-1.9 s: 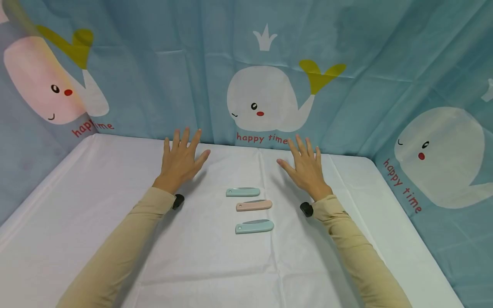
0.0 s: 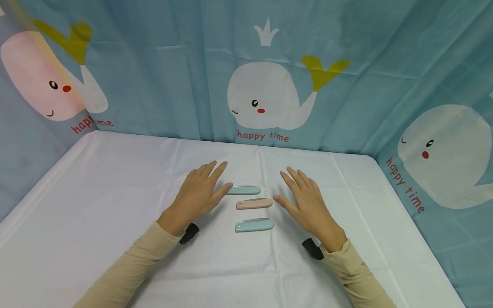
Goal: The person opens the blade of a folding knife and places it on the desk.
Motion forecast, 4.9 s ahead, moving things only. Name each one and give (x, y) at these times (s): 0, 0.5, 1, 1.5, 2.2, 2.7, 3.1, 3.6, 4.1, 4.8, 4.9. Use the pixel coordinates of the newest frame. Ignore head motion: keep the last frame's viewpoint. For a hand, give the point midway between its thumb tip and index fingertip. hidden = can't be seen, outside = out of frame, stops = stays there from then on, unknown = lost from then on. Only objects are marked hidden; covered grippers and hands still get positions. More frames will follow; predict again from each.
mint green folding knife: (254, 226) (254, 226) (254, 226) (254, 226) (254, 228) (253, 224) (254, 217) (253, 213) stops
left hand: (222, 175) (231, 191) (236, 207) (235, 225) (235, 232) (236, 224) (245, 213) (248, 217) (246, 215) stops
right hand: (273, 186) (266, 200) (259, 214) (260, 224) (259, 225) (259, 225) (259, 224) (256, 222) (256, 221) (252, 219) (252, 219)

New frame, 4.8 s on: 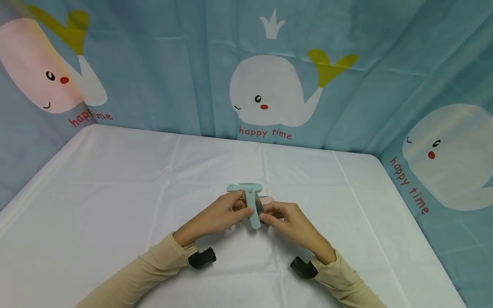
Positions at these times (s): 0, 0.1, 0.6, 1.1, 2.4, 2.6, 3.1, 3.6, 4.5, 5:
mint green folding knife: (253, 210) (253, 209) (251, 209) (249, 210) (254, 208) (254, 204) (255, 198) (255, 203) stops
left hand: (248, 211) (249, 210) (247, 214) (244, 217) (241, 223) (243, 215) (242, 208) (238, 212) (235, 211) (230, 207)
right hand: (254, 218) (254, 218) (258, 217) (266, 212) (274, 203) (275, 202) (278, 201) (277, 204) stops

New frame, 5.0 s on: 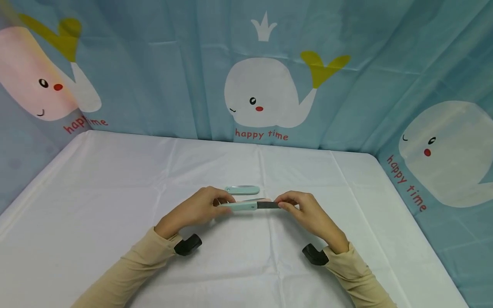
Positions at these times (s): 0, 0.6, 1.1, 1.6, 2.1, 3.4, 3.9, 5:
mint green folding knife: (250, 205) (248, 201) (245, 186) (243, 175) (242, 171) stops
left hand: (227, 210) (223, 208) (220, 191) (218, 178) (216, 174) (218, 176) (221, 185) (222, 193)
right hand: (272, 207) (269, 199) (266, 187) (263, 177) (263, 171) (259, 173) (252, 184) (247, 190)

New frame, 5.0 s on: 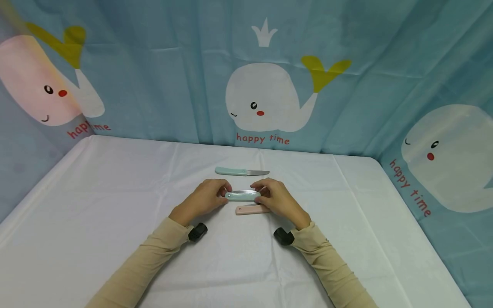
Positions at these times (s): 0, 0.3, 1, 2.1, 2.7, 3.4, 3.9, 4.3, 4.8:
mint green folding knife: (243, 196) (243, 194) (245, 202) (240, 212) (240, 209) (240, 212) (240, 210) (241, 205) (244, 198)
left hand: (223, 197) (223, 196) (222, 206) (237, 208) (232, 204) (238, 204) (234, 201) (228, 190) (223, 185)
right hand: (248, 194) (250, 192) (252, 200) (245, 199) (245, 203) (245, 204) (248, 202) (255, 195) (262, 189)

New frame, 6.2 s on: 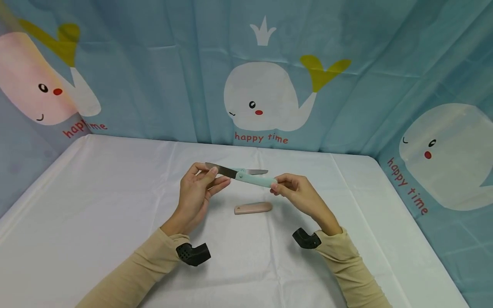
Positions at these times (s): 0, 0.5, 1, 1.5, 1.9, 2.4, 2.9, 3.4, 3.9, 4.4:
left hand: (208, 171) (216, 173) (214, 180) (214, 185) (213, 186) (212, 189) (210, 186) (210, 184) (218, 190) (230, 204)
right hand: (267, 186) (272, 176) (272, 180) (271, 185) (270, 185) (267, 185) (265, 186) (265, 186) (261, 194) (257, 205)

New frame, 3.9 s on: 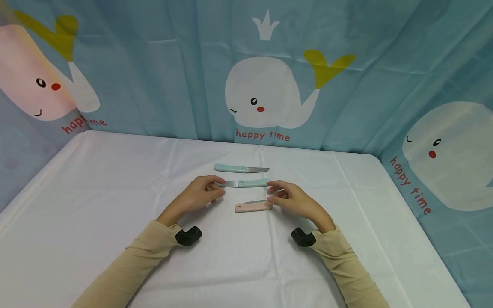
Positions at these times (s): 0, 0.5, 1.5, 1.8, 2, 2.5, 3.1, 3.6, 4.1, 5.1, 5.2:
pink folding knife: (253, 206) (252, 208) (251, 206) (250, 200) (250, 198) (249, 197) (240, 210) stops
left hand: (219, 188) (231, 202) (232, 209) (231, 206) (232, 204) (236, 202) (239, 205) (235, 202) (237, 200) stops
right hand: (263, 193) (258, 204) (256, 206) (255, 197) (255, 194) (253, 193) (246, 202) stops

